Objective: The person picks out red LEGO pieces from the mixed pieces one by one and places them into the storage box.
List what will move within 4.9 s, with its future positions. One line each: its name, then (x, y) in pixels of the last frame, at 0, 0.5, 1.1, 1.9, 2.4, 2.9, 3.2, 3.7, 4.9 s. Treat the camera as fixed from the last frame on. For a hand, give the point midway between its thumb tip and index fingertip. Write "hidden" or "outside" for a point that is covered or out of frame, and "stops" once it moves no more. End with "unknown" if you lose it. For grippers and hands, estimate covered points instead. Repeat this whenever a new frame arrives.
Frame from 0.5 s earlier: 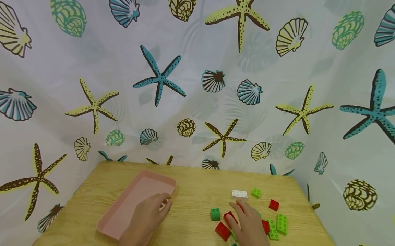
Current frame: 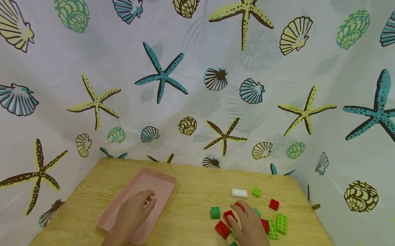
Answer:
left hand: (160, 196) (146, 198) (136, 197) (126, 195) (122, 196) (119, 197) (118, 203) stops
right hand: (228, 206) (229, 208) (229, 210) (229, 214) (229, 215) (229, 216) (230, 218) (224, 221) (220, 222)

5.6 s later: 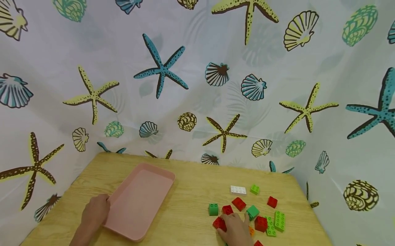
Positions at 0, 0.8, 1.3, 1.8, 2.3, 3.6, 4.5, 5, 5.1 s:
red LEGO brick: (220, 223) (219, 220) (216, 217) (210, 211) (206, 207) (189, 205) (183, 205) (178, 203) (177, 202)
right hand: (219, 220) (217, 215) (214, 212) (209, 207) (205, 203) (189, 202) (183, 201) (179, 199) (178, 199)

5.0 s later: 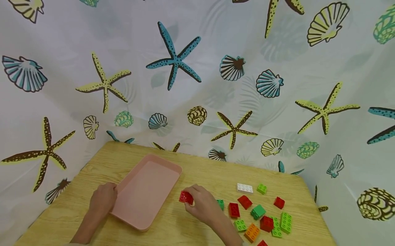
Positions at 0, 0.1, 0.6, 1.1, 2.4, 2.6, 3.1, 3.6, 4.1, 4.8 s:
red LEGO brick: (186, 197) (184, 197) (178, 196) (171, 197) (153, 203) (151, 205) (148, 207) (145, 208) (145, 209) (143, 211)
right hand: (186, 194) (186, 194) (179, 192) (173, 193) (157, 200) (154, 201) (152, 204) (150, 205) (150, 205) (149, 208)

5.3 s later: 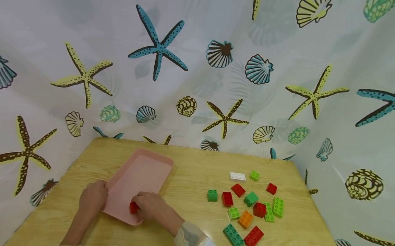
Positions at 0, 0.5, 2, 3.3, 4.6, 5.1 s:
right hand: (140, 202) (139, 200) (159, 187) (185, 183) (210, 184) (212, 183)

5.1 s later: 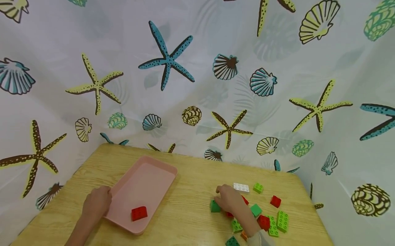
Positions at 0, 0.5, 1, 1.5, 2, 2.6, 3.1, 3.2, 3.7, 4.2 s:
red LEGO brick: (229, 215) (229, 215) (229, 215) (228, 213) (228, 212) (225, 204) (218, 186) (216, 183) (207, 180) (197, 180)
right hand: (216, 192) (222, 192) (226, 198) (227, 201) (228, 200) (226, 195) (218, 186) (215, 184) (205, 177) (195, 177)

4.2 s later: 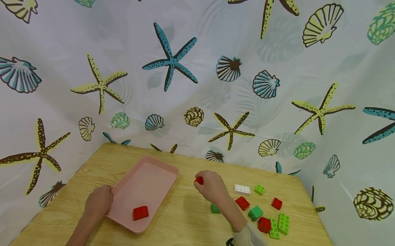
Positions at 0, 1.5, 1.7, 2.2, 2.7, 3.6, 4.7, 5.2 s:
red LEGO brick: (199, 180) (184, 180) (180, 181) (172, 183) (165, 185) (160, 188) stops
right hand: (197, 178) (184, 176) (181, 177) (172, 180) (166, 182) (161, 185) stops

